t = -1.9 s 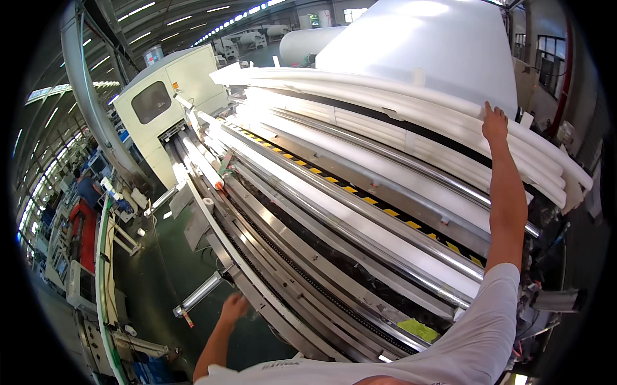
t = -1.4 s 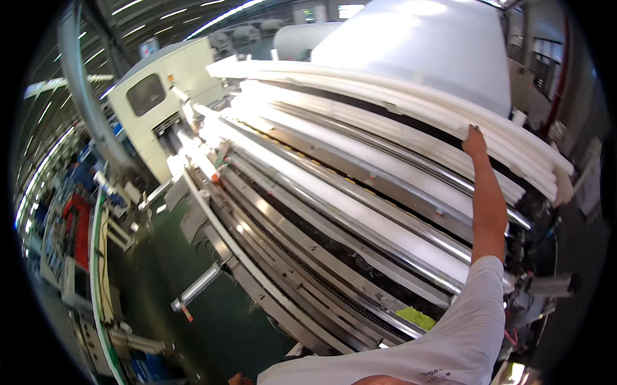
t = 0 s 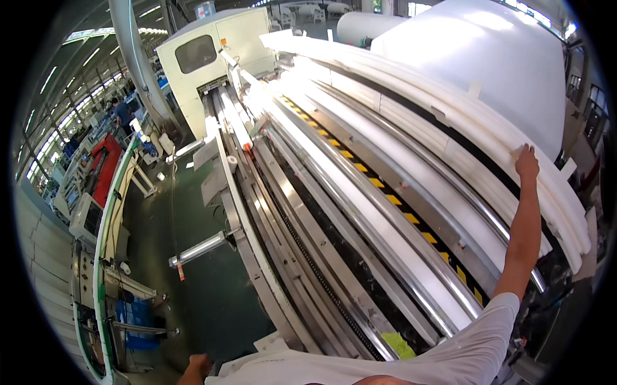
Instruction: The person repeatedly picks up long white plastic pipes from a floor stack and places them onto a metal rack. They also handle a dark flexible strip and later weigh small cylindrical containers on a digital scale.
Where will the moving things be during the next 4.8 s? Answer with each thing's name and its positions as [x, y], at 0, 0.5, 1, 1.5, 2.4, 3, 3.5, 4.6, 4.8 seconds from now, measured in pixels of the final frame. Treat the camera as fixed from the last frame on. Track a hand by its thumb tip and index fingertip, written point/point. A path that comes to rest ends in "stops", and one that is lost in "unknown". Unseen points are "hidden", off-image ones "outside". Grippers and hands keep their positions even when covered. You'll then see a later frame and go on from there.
left hand: [207, 356]/[209, 359] [241, 322]/[245, 324] [243, 377]/[243, 376] [197, 376]/[200, 374] outside outside outside outside unknown
right hand: [522, 157]/[524, 145] [360, 298]/[360, 288] outside outside outside outside unknown

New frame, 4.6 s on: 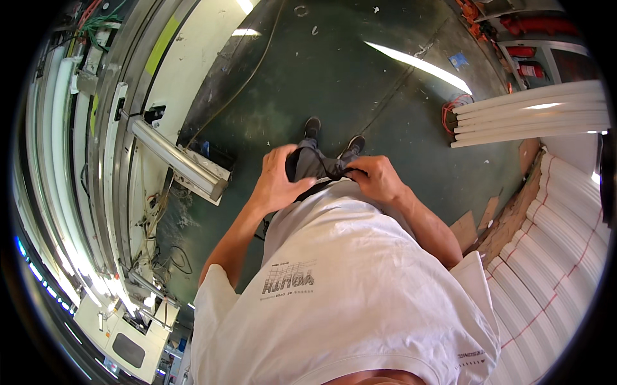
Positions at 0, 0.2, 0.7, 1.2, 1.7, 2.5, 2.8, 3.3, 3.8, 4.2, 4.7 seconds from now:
left hand: [308, 179]/[297, 163] [342, 182]/[334, 160] [329, 152]/[322, 170] [334, 154]/[334, 165] [336, 153]/[338, 157] [334, 170]/[327, 173] [328, 162]/[321, 169] [335, 169]/[327, 172] [322, 174]/[318, 176] [309, 163]/[310, 167] [309, 150]/[301, 157]
right hand: [355, 171]/[352, 166] [348, 171]/[343, 166] [347, 178]/[343, 170] [350, 175]/[344, 166] [352, 178]/[347, 168] [360, 178]/[366, 182] [344, 183]/[352, 179] [351, 180]/[356, 182] [358, 194]/[359, 187] [322, 178]/[319, 165] [314, 184]/[319, 174]

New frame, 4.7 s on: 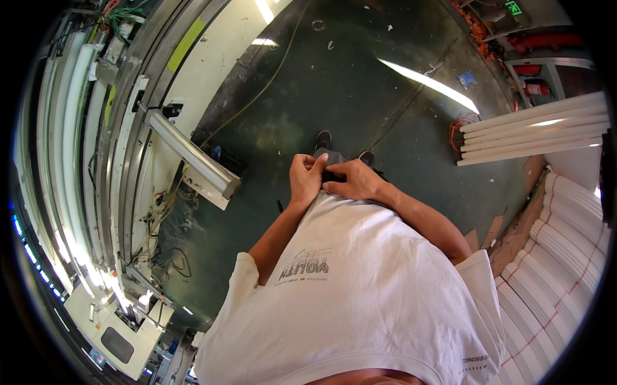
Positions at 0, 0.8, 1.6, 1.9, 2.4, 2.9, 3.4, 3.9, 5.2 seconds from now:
bunch of long white pipes: [538, 144] [538, 144] [538, 144] [538, 144] [538, 144] [538, 144] [538, 144] [538, 144] [595, 164]
left hand: [324, 155]/[316, 163] [328, 175]/[328, 176] [301, 158]/[301, 158] [293, 171]/[294, 171] [289, 219]/[292, 220] [287, 193]/[289, 194] [420, 92]/[417, 93] [540, 118]/[535, 114] [579, 127]/[577, 136]
right hand: [328, 187]/[333, 179] [335, 182]/[339, 174] [348, 182]/[352, 176] [354, 185]/[355, 179] [401, 220]/[401, 217] [382, 237]/[377, 236] [480, 190]/[479, 189] [520, 182]/[517, 187] [565, 142]/[569, 153]

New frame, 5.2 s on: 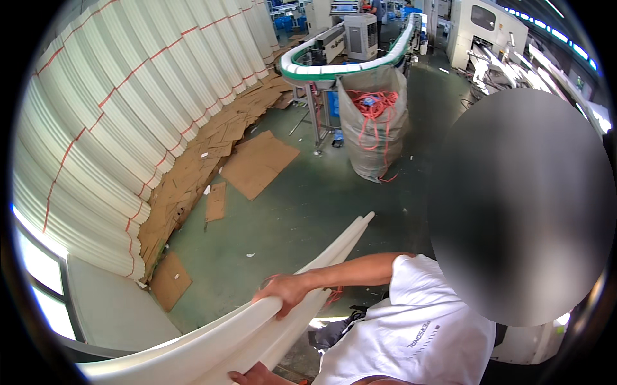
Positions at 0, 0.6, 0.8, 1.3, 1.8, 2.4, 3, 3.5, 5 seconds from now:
bunch of long white pipes: [265, 313] [411, 195] [412, 165] [526, 122] [520, 133] [528, 102] [545, 98] [561, 90] [594, 113]
long white pipe: [284, 332] [409, 217] [426, 177] [532, 104] [528, 128] [524, 103] [549, 100] [557, 86] [549, 88]
left hand: [231, 366]/[226, 348] [422, 213]/[363, 183] [444, 158]/[399, 130] [520, 90]/[513, 68] [517, 119]/[515, 114] [525, 101]/[527, 108] [540, 84]/[547, 91] [552, 75]/[558, 81] [548, 84]/[550, 87]
right hand: [286, 323]/[257, 312] [426, 216]/[413, 183] [440, 190]/[430, 155] [499, 136]/[505, 128] [502, 144]/[505, 141] [517, 121]/[529, 124] [549, 116]/[558, 123] [569, 116]/[577, 127] unknown

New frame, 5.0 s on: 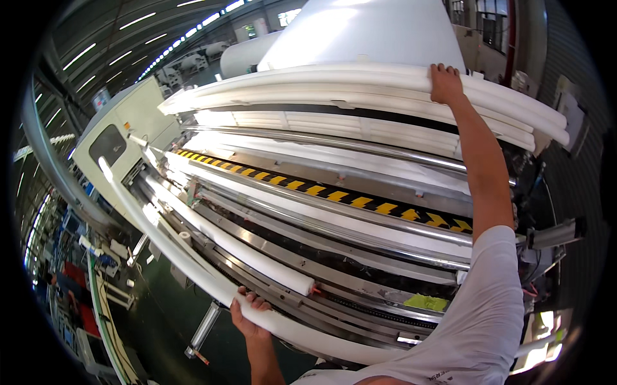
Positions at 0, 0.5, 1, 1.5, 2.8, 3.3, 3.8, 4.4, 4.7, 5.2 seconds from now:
long white pipe: [246, 307] [244, 307] [252, 299] [300, 197] [325, 121] [359, 86] [388, 59] [369, 70] hidden hidden
left hand: [233, 299]/[240, 289] [230, 300]/[235, 286] [237, 289]/[243, 274] [296, 170]/[303, 171] [291, 84]/[309, 90] [333, 149]/[333, 146] [257, 329]/[259, 331] [269, 359]/[267, 360] [279, 371]/[276, 371] outside
right hand: [440, 90]/[437, 70] [438, 82]/[438, 64] [432, 107]/[432, 94] [431, 324]/[424, 293] unknown

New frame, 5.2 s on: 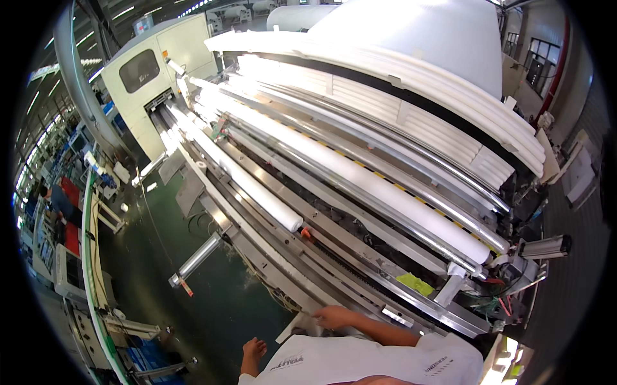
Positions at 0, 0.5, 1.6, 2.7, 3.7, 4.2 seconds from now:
long dark strip with orange handle: [157, 234] [157, 234] [155, 244] [237, 230] [245, 178] [251, 175]
left hand: [264, 344]/[264, 342] outside [191, 336]/[194, 335] [282, 220]/[285, 229] [333, 174]/[331, 184] [332, 177]/[331, 187]
right hand: [320, 323]/[314, 317] [317, 346]/[315, 342] [200, 284]/[203, 276] [263, 346]/[266, 351] [262, 310]/[264, 314] [265, 313]/[269, 314]

